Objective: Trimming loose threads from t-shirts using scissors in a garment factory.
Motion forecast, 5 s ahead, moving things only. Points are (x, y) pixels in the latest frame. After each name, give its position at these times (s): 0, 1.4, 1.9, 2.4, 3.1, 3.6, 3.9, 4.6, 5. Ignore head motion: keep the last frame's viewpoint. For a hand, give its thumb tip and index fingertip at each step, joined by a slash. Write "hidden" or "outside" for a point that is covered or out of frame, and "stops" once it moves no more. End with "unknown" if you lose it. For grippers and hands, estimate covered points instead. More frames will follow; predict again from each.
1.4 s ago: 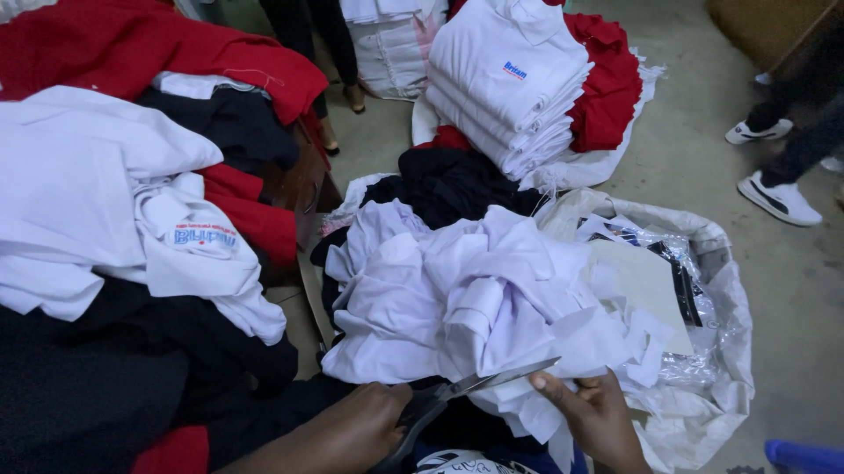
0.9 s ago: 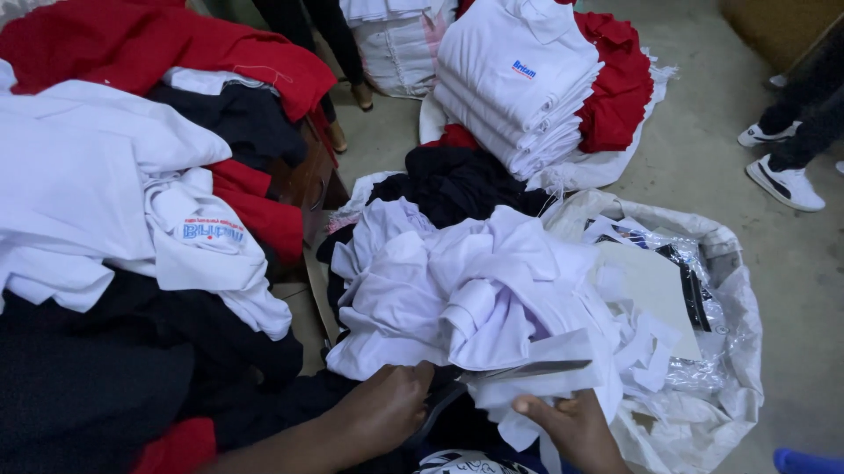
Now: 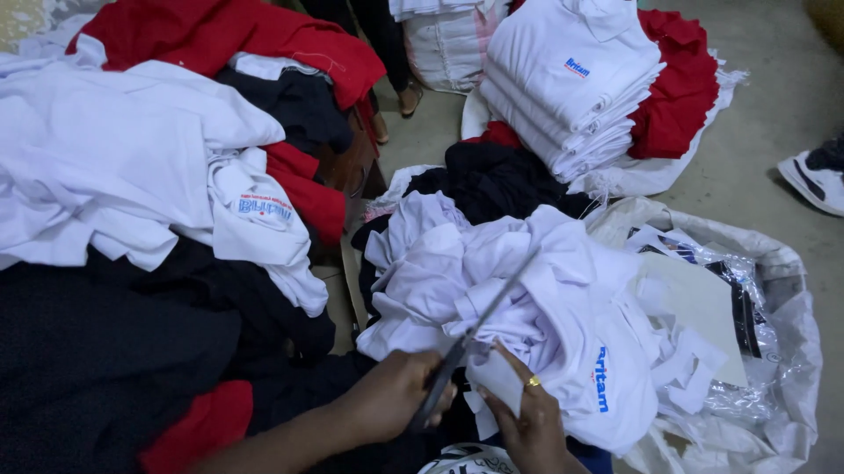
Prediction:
black-handled scissors: (462, 345) (410, 180) (433, 253) (421, 260) (426, 271) (450, 279) (443, 267) (510, 333) (374, 230)
white polo shirt: (508, 303) (417, 219) stops
white polo shirt: hidden (517, 320) (528, 311) (528, 316) (489, 289) (498, 284) (498, 280) (508, 293) (512, 286)
white backing scraps: (496, 382) (694, 328) (689, 304) hidden hidden hidden hidden hidden hidden
left hand: (453, 388)/(443, 385) (425, 205)/(415, 205) (448, 301)/(445, 295) (439, 322)/(438, 314) (462, 308)/(443, 286) (485, 334)/(479, 315) (477, 306)/(454, 287) (471, 344)/(471, 322) (434, 284)/(429, 273)
right hand: (490, 391)/(492, 382) (703, 315)/(708, 311) (615, 334)/(626, 349) (619, 320)/(613, 300) (470, 289)/(456, 267) (497, 305)/(488, 292) (498, 294)/(489, 266) (494, 324)/(483, 319) (518, 335)/(505, 314)

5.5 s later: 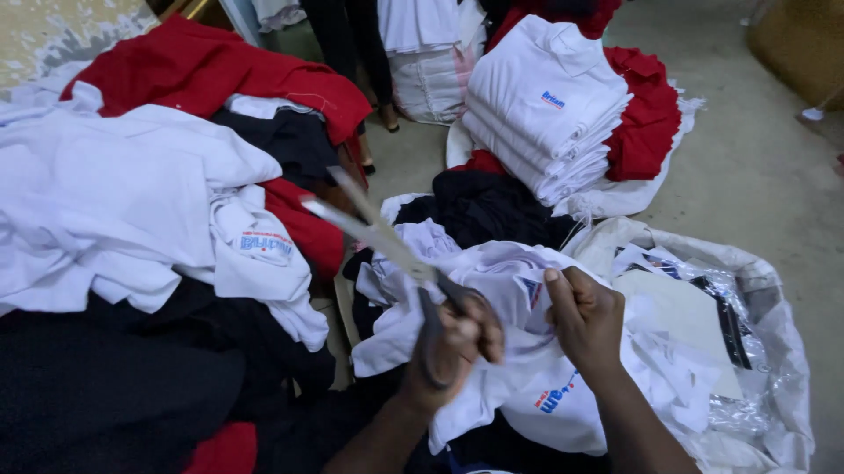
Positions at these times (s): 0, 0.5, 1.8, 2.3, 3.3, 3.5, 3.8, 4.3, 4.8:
black-handled scissors: (422, 273) (435, 276) (487, 251) (489, 332) (475, 420) (481, 398) (482, 401) (486, 384) (502, 366)
white polo shirt: (488, 309) (503, 262) (497, 293) (504, 294) (506, 284) (499, 284) (493, 289) stops
white backing scraps: hidden hidden hidden (575, 324) (571, 299) (564, 298) (567, 305) (554, 320) (549, 337)
left hand: (490, 326)/(483, 317) (502, 313)/(477, 292) (516, 310)/(502, 298) (507, 383)/(507, 373) (449, 464)/(445, 464) (462, 459)/(460, 453) (461, 465)/(457, 452) (467, 443)/(456, 436) (494, 414)/(483, 410)
right hand: (555, 271)/(563, 312) (571, 252)/(568, 295) (504, 338)/(522, 309) (578, 330)/(604, 362) (567, 305)/(554, 302) (561, 311)/(547, 309) (558, 322)/(548, 313) (537, 347)/(527, 336) (527, 359)/(521, 361)

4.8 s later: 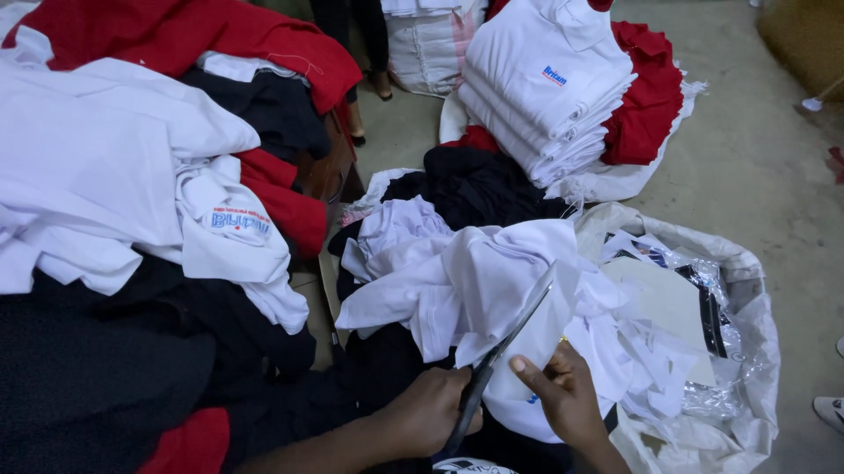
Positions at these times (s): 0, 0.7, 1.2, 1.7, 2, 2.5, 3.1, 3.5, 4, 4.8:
black-handled scissors: (488, 362) (463, 347) (482, 362) (464, 358) (466, 369) (469, 370) (466, 376) (453, 322) (441, 356) (468, 360)
white polo shirt: (481, 283) (491, 280) (488, 287) (496, 287) (497, 285) (484, 292) (498, 296) (487, 245) (492, 262) (504, 289)
white backing scraps: (538, 336) (511, 360) (526, 354) (516, 399) (591, 364) (547, 391) (556, 427) (554, 196) (550, 309) (570, 352)
left hand: (477, 412)/(466, 407) (411, 385)/(418, 377) (443, 406)/(442, 391) (398, 367)/(408, 356) (411, 403)/(417, 392) (419, 410)/(426, 404) (398, 393)/(415, 384) (435, 383)/(430, 371) (419, 403)/(415, 386) (434, 394)/(434, 382)
right hand: (514, 358)/(508, 359) (548, 348)/(538, 346) (537, 353)/(536, 373) (550, 333)/(538, 350) (596, 324)/(601, 347) (539, 355)/(533, 363) (554, 339)/(540, 369) (531, 225)/(551, 250) (531, 309)/(559, 342) (536, 368)/(534, 347)

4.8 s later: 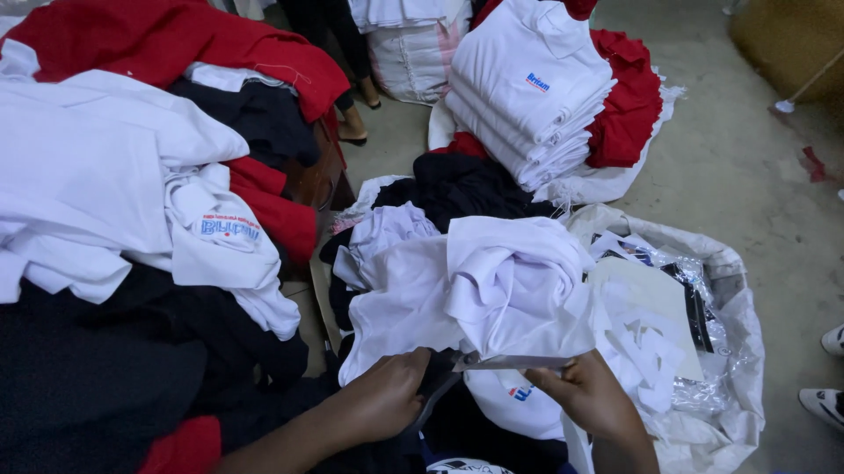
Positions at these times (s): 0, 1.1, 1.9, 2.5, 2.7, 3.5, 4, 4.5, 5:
black-handled scissors: (462, 361) (450, 360) (457, 394) (462, 391) (465, 396) (487, 353) (514, 250) (390, 40) (407, 220)
white polo shirt: (494, 290) (493, 291) (481, 301) (482, 296) (484, 303) (486, 289) (465, 280) (382, 191) (392, 238)
white backing scraps: (561, 349) (556, 374) (540, 397) (532, 396) (526, 401) (537, 381) (553, 368) (605, 355) (648, 344)
left hand: (429, 396)/(429, 384) (385, 362)/(397, 353) (402, 425)/(410, 406) (410, 425)/(416, 411) (406, 428)/(419, 416) (465, 395)/(458, 382) (482, 275)/(486, 251) (389, 81)/(377, 68) (425, 252)/(415, 247)
right hand: (528, 366)/(525, 346) (523, 375)/(579, 399) (527, 401)/(526, 379) (528, 403)/(522, 379) (515, 403)/(508, 388) (527, 382)/(511, 370) (548, 348)/(556, 362) (607, 331)/(635, 364) (685, 308)/(681, 329)

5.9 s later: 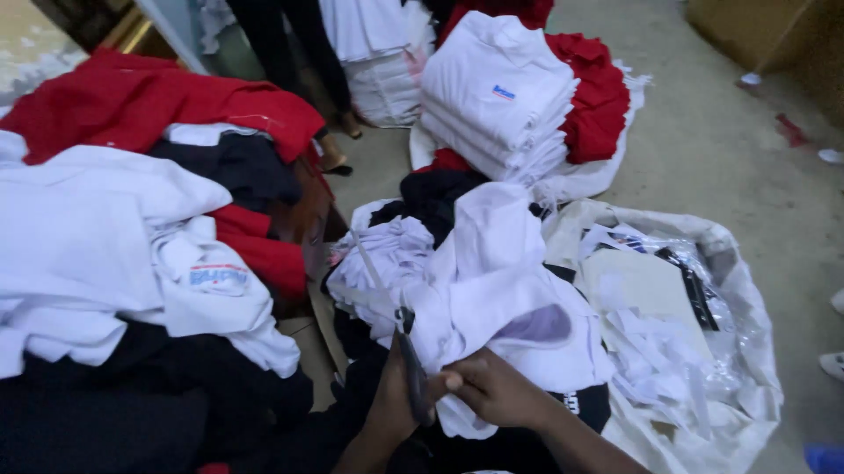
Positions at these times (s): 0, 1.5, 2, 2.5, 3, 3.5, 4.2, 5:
black-handled scissors: (402, 320) (406, 281) (405, 275) (384, 292) (421, 275) (445, 306) (346, 280) (354, 268)
white polo shirt: (501, 303) (501, 324) (499, 311) (494, 319) (505, 311) (504, 304) (485, 310) (482, 308)
white woven sack of scraps: (659, 323) (663, 304) stops
left hand: (455, 371)/(434, 315) (439, 327)/(444, 307) (446, 321)/(447, 302) (435, 334)/(431, 326) (443, 313)/(430, 310) (470, 341)/(450, 329) (410, 303)/(399, 301) (417, 308)/(408, 292)
right hand: (446, 379)/(439, 392) (754, 397)/(786, 398) (645, 348)/(636, 348) (466, 336)/(452, 336) (515, 328)/(509, 329) (473, 311)/(476, 315) (471, 290)/(468, 292) (463, 289)/(456, 294)

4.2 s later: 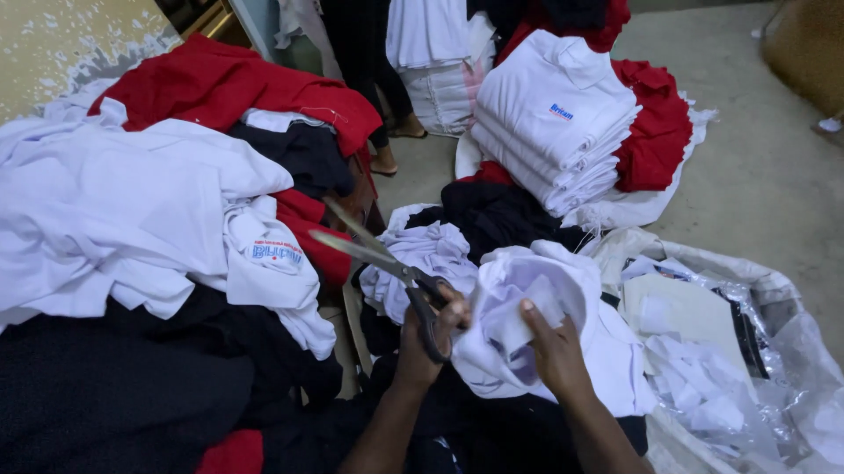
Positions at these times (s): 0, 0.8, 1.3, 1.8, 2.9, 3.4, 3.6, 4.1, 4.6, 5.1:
black-handled scissors: (407, 275) (415, 265) (448, 279) (469, 288) (456, 466) (466, 429) (473, 425) (485, 414) (502, 381) (475, 392)
left hand: (467, 305)/(455, 302) (470, 312)/(462, 295) (491, 326)/(499, 304) (494, 326)/(481, 311) outside outside outside (468, 471)/(462, 463) (485, 431)/(477, 431) (430, 423)/(438, 406)
right hand: (527, 301)/(521, 304) (513, 301)/(504, 305) (558, 284)/(564, 316) (573, 304)/(588, 299) (567, 334)/(552, 329) (535, 360)/(535, 392) (531, 369)/(521, 368) (523, 383)/(526, 360) (535, 387)/(528, 386) (580, 374)/(570, 350)

